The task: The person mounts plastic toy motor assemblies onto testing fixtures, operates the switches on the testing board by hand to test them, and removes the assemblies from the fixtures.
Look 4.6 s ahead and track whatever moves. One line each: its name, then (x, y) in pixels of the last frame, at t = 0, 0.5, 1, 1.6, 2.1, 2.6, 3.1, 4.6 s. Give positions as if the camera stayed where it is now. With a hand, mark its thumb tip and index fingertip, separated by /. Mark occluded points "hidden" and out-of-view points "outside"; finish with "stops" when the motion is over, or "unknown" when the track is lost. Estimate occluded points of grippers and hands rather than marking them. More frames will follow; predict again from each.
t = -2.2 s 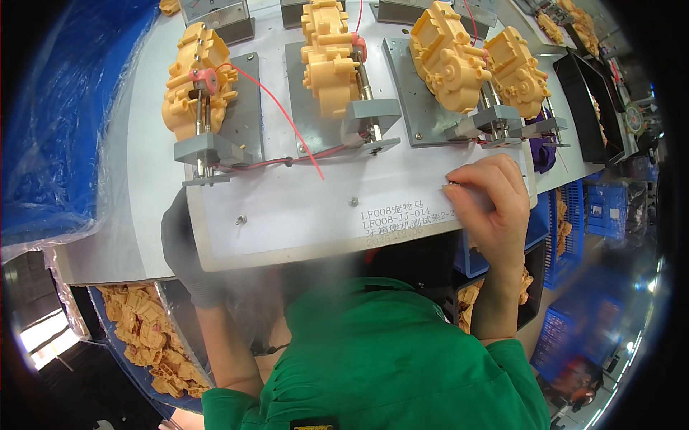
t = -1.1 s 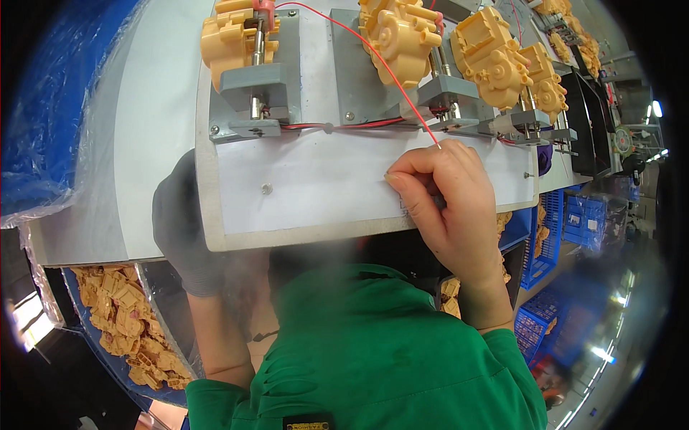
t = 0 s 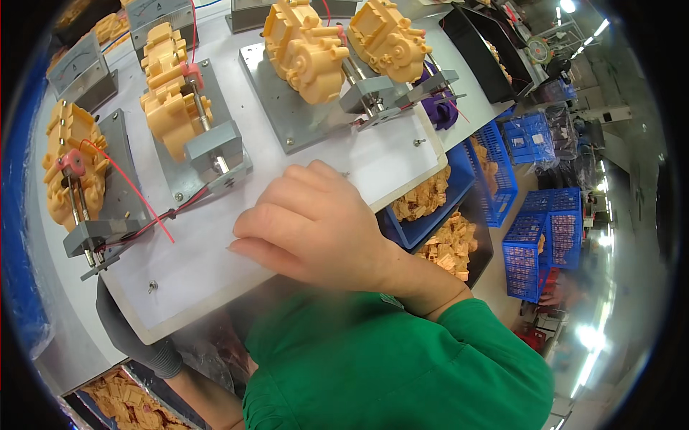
right hand: (248, 246)/(254, 232) (246, 251)/(256, 235) (247, 247)/(254, 232) (233, 270)/(223, 260) (198, 290)/(178, 286) (165, 283)/(172, 276) (168, 286)/(174, 279) (229, 285)/(212, 268)

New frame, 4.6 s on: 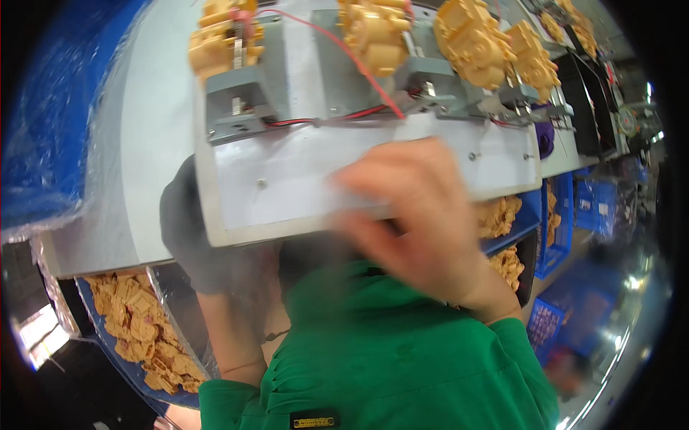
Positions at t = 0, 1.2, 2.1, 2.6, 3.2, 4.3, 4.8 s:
left hand: (216, 192)/(194, 161) (212, 196)/(188, 166) (177, 154)/(175, 114) (200, 7)/outside (186, 13)/outside (165, 53)/(168, 43) (169, 50)/(171, 40)
right hand: (342, 211)/(344, 184) (262, 196)/(264, 183) (264, 189)/(261, 163) (265, 178)/(268, 93) (262, 197)/(265, 186) (268, 195)/(266, 184) (272, 195)/(265, 169)

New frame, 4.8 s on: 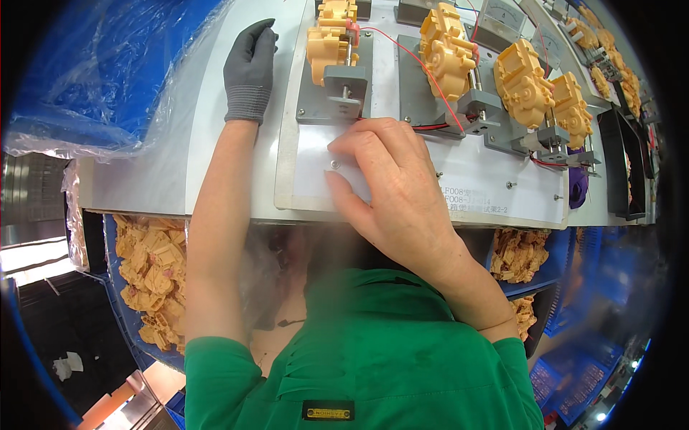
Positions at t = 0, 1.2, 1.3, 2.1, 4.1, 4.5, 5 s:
right hand: (343, 177)/(346, 153) (341, 167)/(348, 157) (339, 170)/(351, 157) (340, 176)/(365, 99) (502, 215)/(512, 195) (437, 177)/(447, 168) (420, 182)/(437, 176)

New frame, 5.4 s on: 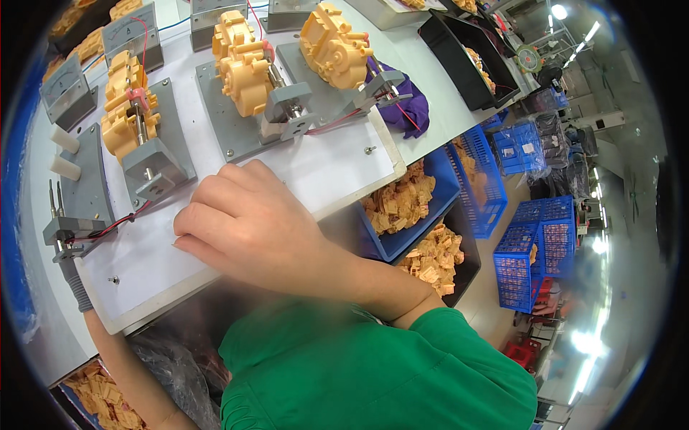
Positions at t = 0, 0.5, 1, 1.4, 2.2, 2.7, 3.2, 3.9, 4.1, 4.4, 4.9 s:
left hand: (89, 222)/(91, 201) (86, 227)/(89, 207) (82, 218)/(77, 196) (81, 209)/(74, 188) (82, 209)/(75, 188) (82, 212)/(76, 190) (80, 212)/(75, 190) stops
right hand: (193, 244)/(200, 233) (187, 245)/(193, 236) (198, 231)/(199, 227) (198, 231)/(199, 227) (195, 233)/(194, 220) (196, 232)/(199, 223) (201, 229)/(195, 222) (198, 229)/(196, 223) (195, 235)/(198, 227) (194, 240)/(195, 226) (192, 234)/(197, 226)

